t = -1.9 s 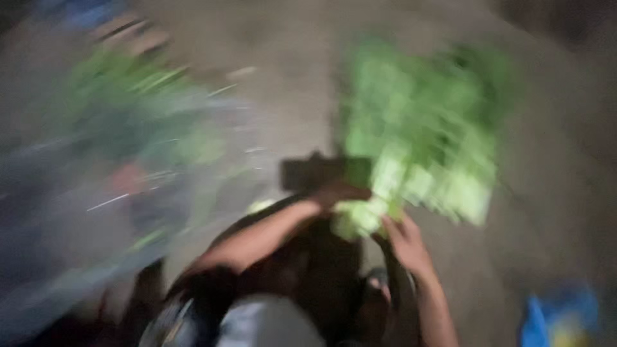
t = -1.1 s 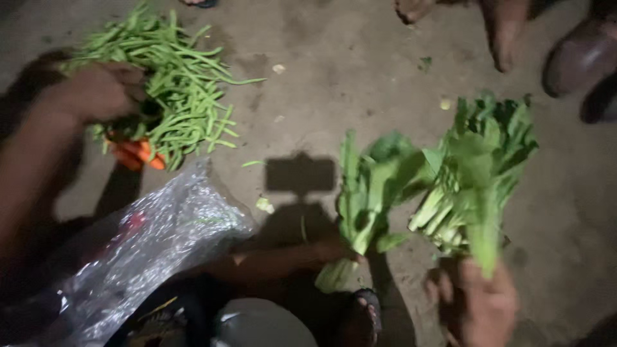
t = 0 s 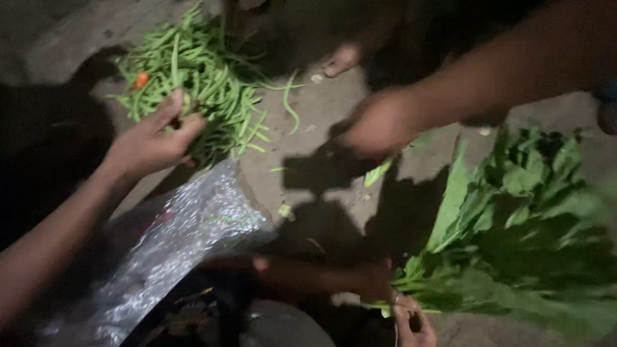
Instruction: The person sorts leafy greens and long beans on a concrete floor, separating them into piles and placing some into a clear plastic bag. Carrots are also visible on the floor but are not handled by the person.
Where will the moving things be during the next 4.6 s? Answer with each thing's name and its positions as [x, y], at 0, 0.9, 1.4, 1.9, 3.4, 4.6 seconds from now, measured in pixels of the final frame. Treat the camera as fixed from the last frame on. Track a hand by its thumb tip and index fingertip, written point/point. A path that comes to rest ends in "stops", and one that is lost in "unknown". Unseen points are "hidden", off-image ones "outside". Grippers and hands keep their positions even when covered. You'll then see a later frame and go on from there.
bunch of leafy greens: [482, 280] [418, 245] [442, 267] [375, 236] [461, 179] hidden
left hand: [400, 265]/[410, 253] [387, 293]/[403, 300] [422, 307]/[424, 298] [352, 283]/[352, 287] [422, 227]/[424, 208] [260, 324]/[251, 289]
right hand: [402, 309]/[403, 305] [489, 261]/[515, 260] [422, 333]/[427, 318] outside outside [180, 210]/[151, 163]

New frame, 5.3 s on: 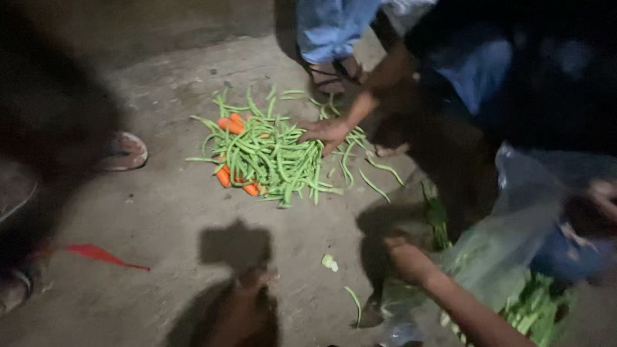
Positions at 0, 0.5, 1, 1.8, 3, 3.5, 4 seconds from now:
pile of green beans: [275, 154] [279, 158] [204, 234] [200, 227] hidden hidden hidden
left hand: [270, 303]/[264, 278] [273, 153]/[265, 109] [188, 256]/[184, 233] [254, 251]/[241, 219] unknown
right hand: [386, 264]/[384, 248] [284, 157]/[300, 141] [231, 283]/[223, 240] [290, 206]/[306, 181] unknown

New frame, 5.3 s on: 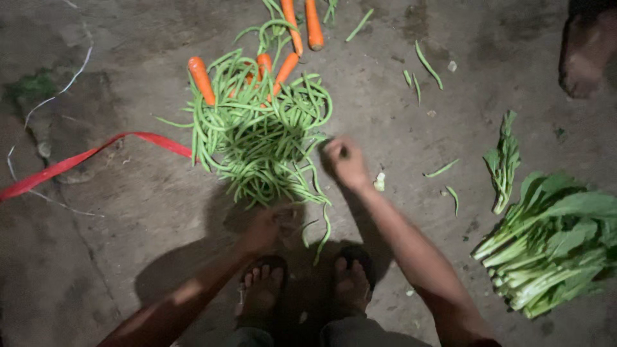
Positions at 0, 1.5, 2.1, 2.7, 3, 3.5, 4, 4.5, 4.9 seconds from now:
clear plastic bag: outside outside outside outside outside outside outside [594, 15] outside
pile of green beans: [260, 135] [260, 135] [259, 133] [264, 136] [267, 143] [272, 129] [272, 117] stops
left hand: [284, 226]/[296, 214] [301, 161]/[314, 158] [213, 128]/[222, 128] [214, 142]/[222, 131] [218, 139]/[227, 136] [260, 141]/[267, 145] [264, 83]/[251, 62] [349, 12]/[341, 5] outside
right hand: [329, 141]/[327, 146] [318, 200]/[310, 205] [283, 122]/[284, 98] [259, 132]/[245, 112] [295, 164]/[293, 146] [342, 157]/[338, 149] outside outside outside

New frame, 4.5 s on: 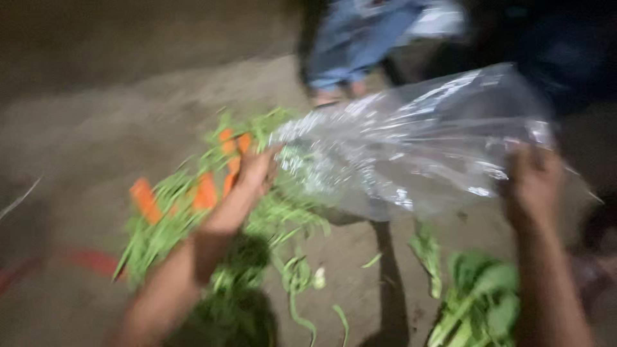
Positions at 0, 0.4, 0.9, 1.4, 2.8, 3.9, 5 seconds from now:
clear plastic bag: [410, 149] outside outside outside outside stops
left hand: [276, 148]/[270, 144] outside outside outside outside/[52, 345] outside outside
right hand: [504, 146]/[504, 143] [161, 134]/[168, 113] [79, 287]/[68, 242] outside [88, 322]/[89, 314] outside [264, 243]/[263, 244]

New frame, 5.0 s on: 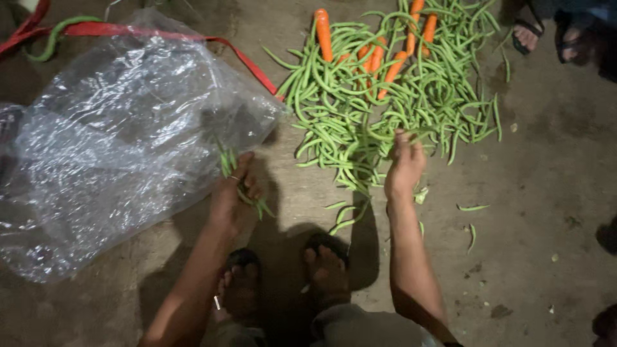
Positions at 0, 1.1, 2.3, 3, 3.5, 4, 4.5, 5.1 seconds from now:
handful of green beans: [236, 175] [249, 186] [288, 178] [254, 178] [10, 171] [49, 176] [61, 184] [61, 184]
left hand: [244, 164]/[252, 158] [254, 170]/[260, 165] [280, 164]/[296, 162] [271, 187]/[272, 182] [50, 168]/outside [70, 164]/[56, 180] [280, 210]/[281, 202] [280, 225]/[286, 222]
right hand: [403, 136]/[398, 137] [361, 232]/[352, 218] [314, 155]/[308, 155] [314, 171]/[291, 164] [302, 199]/[297, 195] [337, 186]/[343, 175] [311, 189]/[319, 170] [303, 220]/[302, 210]

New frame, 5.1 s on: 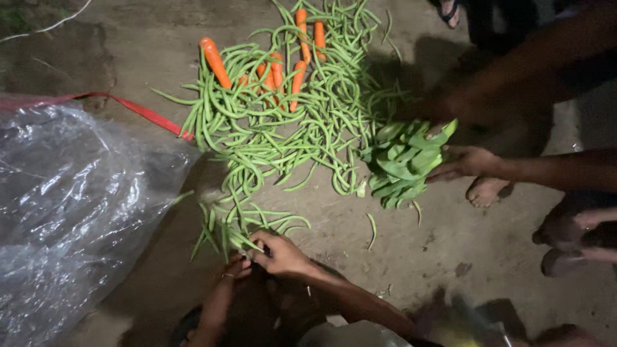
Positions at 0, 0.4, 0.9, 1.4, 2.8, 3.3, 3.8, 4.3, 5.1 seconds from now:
handful of green beans: [220, 236] [200, 234] [195, 240] [191, 237] [199, 236] [195, 237] [183, 257] [203, 251] [205, 245]
left hand: [236, 264]/[243, 257] [231, 263]/[216, 245] [196, 259]/[205, 247] [203, 256]/[212, 245] [194, 236]/[210, 235] [188, 253]/[199, 246] [168, 258]/[179, 252] [185, 229]/[197, 226] [211, 254]/[222, 247]
right hand: [255, 253]/[252, 243] [264, 226]/[261, 213] [241, 249]/[230, 245] [245, 217]/[251, 201] [261, 242]/[265, 249] [278, 207]/[281, 199] [245, 172]/[250, 136] [269, 190]/[267, 183] [246, 239]/[241, 236]

